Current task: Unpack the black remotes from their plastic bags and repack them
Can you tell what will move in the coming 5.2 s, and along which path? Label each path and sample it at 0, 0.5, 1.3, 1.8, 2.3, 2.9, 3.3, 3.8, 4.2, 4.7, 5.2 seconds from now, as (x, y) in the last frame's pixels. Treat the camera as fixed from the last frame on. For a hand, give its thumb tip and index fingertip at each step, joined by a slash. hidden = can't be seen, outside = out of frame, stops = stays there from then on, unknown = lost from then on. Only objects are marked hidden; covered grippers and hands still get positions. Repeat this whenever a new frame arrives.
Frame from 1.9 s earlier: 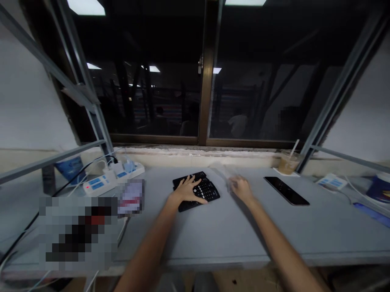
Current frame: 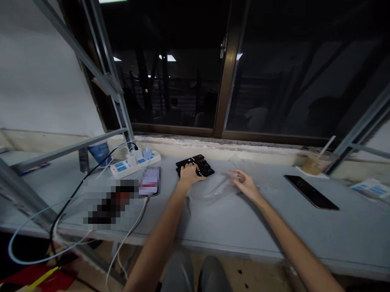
black remote control: (199, 173) (202, 167) (238, 175) (241, 162) (238, 163) (241, 164) (241, 160) (229, 165) (237, 159) (245, 155) (251, 159)
clear plastic bag: (212, 191) (208, 191) (201, 185) (204, 195) (198, 191) (198, 185) (192, 169) (195, 171) (194, 167) (194, 169) (195, 172)
left hand: (205, 180)/(199, 171) (201, 174)/(200, 165) (233, 185)/(233, 173) (239, 208)/(232, 191) (217, 185)/(217, 185) (212, 184)/(210, 173) (206, 162)/(212, 159) (215, 180)/(215, 178) (209, 172)/(213, 163) (208, 172)/(211, 170) (217, 179)/(215, 174)
right hand: (232, 179)/(229, 174) (227, 181)/(226, 172) (241, 165)/(236, 170) (254, 166)/(249, 167) (249, 167)/(245, 167) (236, 170)/(237, 170) (239, 168)/(241, 162) (235, 174)/(233, 163) (245, 171)/(240, 160) (249, 165)/(257, 155) (259, 162)/(261, 164)

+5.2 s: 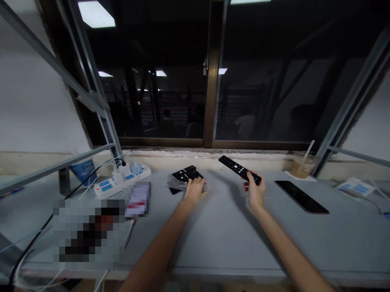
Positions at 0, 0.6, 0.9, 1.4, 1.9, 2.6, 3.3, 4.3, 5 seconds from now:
black remote control: (239, 170) (234, 173) (233, 173) (232, 173) (232, 174) (229, 171) (236, 176) (222, 186) (217, 190)
clear plastic bag: (187, 186) (189, 189) (189, 190) (190, 189) (190, 190) (185, 190) (186, 187) (189, 196) (200, 193)
left hand: (209, 192)/(207, 186) (194, 187)/(201, 182) (195, 185)/(201, 180) (191, 178)/(191, 182) (195, 180)/(196, 182) (208, 186)/(207, 184) (203, 187)/(204, 182) (215, 196)/(213, 189) (220, 199)/(216, 181)
right hand: (248, 172)/(251, 173) (242, 174)/(245, 173) (241, 174)/(244, 174) (241, 174)/(243, 174) (241, 174)/(244, 173) (234, 178)/(233, 173) (251, 173)/(250, 171) (227, 181)/(225, 178) (224, 182)/(220, 179)

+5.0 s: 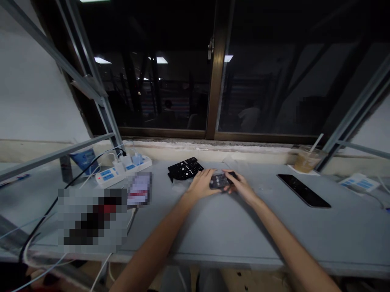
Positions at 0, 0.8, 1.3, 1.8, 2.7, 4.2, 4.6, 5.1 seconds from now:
black remote control: (218, 182) (205, 182) (201, 187) (205, 190) stops
black remote control: (187, 172) (187, 172) (187, 172) (187, 175) (185, 172) (225, 175) (232, 163) (229, 171)
clear plastic bag: (200, 184) (207, 182) (207, 185) (209, 191) stops
clear plastic bag: hidden hidden (233, 170) (235, 170) (211, 171) (195, 182) (199, 185) (197, 185)
left hand: (221, 190)/(218, 172) (217, 190)/(221, 175) (218, 189)/(218, 179) (197, 174)/(194, 169) (190, 174)/(187, 165) (221, 183)/(222, 171) (223, 197)/(223, 184) (214, 187)/(216, 177)
right hand: (225, 174)/(222, 171) (224, 179)/(221, 175) (242, 175)/(238, 170) (246, 182)/(243, 176) (229, 177)/(223, 179) (241, 168)/(238, 175) (247, 166)/(238, 169) (227, 173)/(226, 175)

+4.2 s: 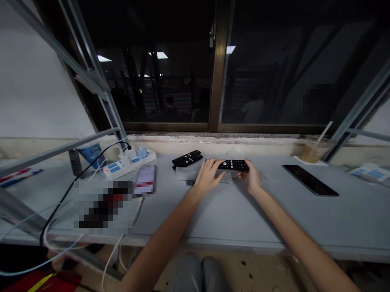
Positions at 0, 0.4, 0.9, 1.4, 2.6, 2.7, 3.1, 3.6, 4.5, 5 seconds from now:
black remote control: (229, 165) (236, 153) (233, 160) (231, 157) (244, 153) (241, 154) (236, 156) (233, 164) (234, 167) (224, 169)
clear plastic bag: (199, 172) (203, 176) (201, 176) (198, 175) (183, 164) (185, 164) (188, 166) (190, 171) (192, 175) (193, 175)
left hand: (225, 172)/(225, 161) (227, 187)/(227, 175) (217, 177)/(220, 168) (211, 174)/(217, 174) (194, 162)/(198, 160) (197, 164)/(201, 161) (201, 165)/(205, 163) (210, 172)/(212, 164) (218, 177)/(215, 173) (218, 176)/(212, 172)
right hand: (245, 158)/(242, 165) (251, 156)/(242, 160) (231, 163)/(230, 165) (231, 167)/(232, 157) (258, 168)/(247, 153) (255, 168)/(245, 153) (245, 157)/(247, 152) (245, 160)/(243, 158) (247, 159)/(246, 159) (239, 162)/(232, 163)

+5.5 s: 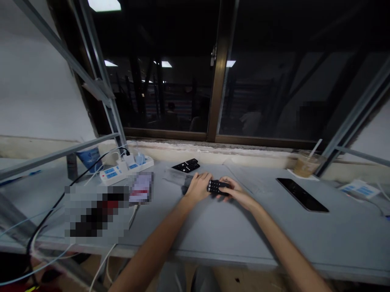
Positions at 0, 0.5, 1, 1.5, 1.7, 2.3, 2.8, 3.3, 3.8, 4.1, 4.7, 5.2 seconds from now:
black remote control: (216, 187) (220, 185) (223, 176) (218, 174) (216, 175) (210, 178) (208, 180) (209, 180) (208, 178) (206, 183) (207, 190) (207, 193)
clear plastic bag: (186, 180) (196, 180) (208, 177) (209, 175) (209, 176) (210, 179) (210, 181) (212, 181) (212, 179) (210, 182) (209, 190) (209, 194)
left hand: (212, 188)/(212, 183) (216, 188)/(218, 179) (207, 180)/(207, 174) (212, 181)/(206, 174) (213, 181)/(207, 174) (217, 185)/(210, 177) (218, 188)/(212, 179) (217, 188)/(214, 179) (213, 185)/(213, 175) (215, 187)/(212, 180) (220, 200)/(218, 186) (222, 196)/(213, 179)
right hand: (220, 187)/(220, 182) (224, 182)/(220, 172) (243, 170)/(233, 167) (237, 174)/(233, 166) (235, 175)/(233, 166) (228, 179)/(226, 169) (224, 181)/(219, 177) (224, 182)/(224, 177) (228, 176)/(224, 175) (232, 173)/(225, 179) (224, 185)/(225, 192) (229, 188)/(230, 196)

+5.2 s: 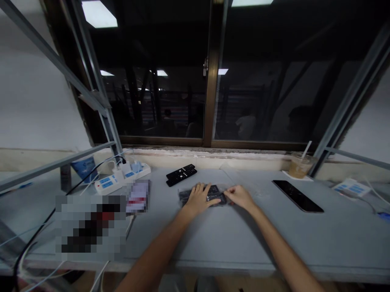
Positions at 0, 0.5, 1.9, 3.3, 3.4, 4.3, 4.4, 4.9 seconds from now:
black remote control: (182, 176) (182, 176) (182, 176) (182, 175) (182, 175) (180, 173) (178, 163) (210, 170)
clear plastic bag: hidden hidden (219, 169) (207, 184) (206, 184) (203, 184) (205, 182) (212, 181)
left hand: (220, 202)/(211, 184) (214, 195)/(203, 185) (176, 183)/(176, 174) (174, 178)/(179, 176) unknown
right hand: (226, 193)/(228, 201) (228, 191)/(231, 199) (236, 181)/(231, 179) (229, 186)/(221, 187) (229, 186)/(221, 187) (222, 188)/(217, 186) (221, 187)/(218, 184) (234, 174)/(226, 173)

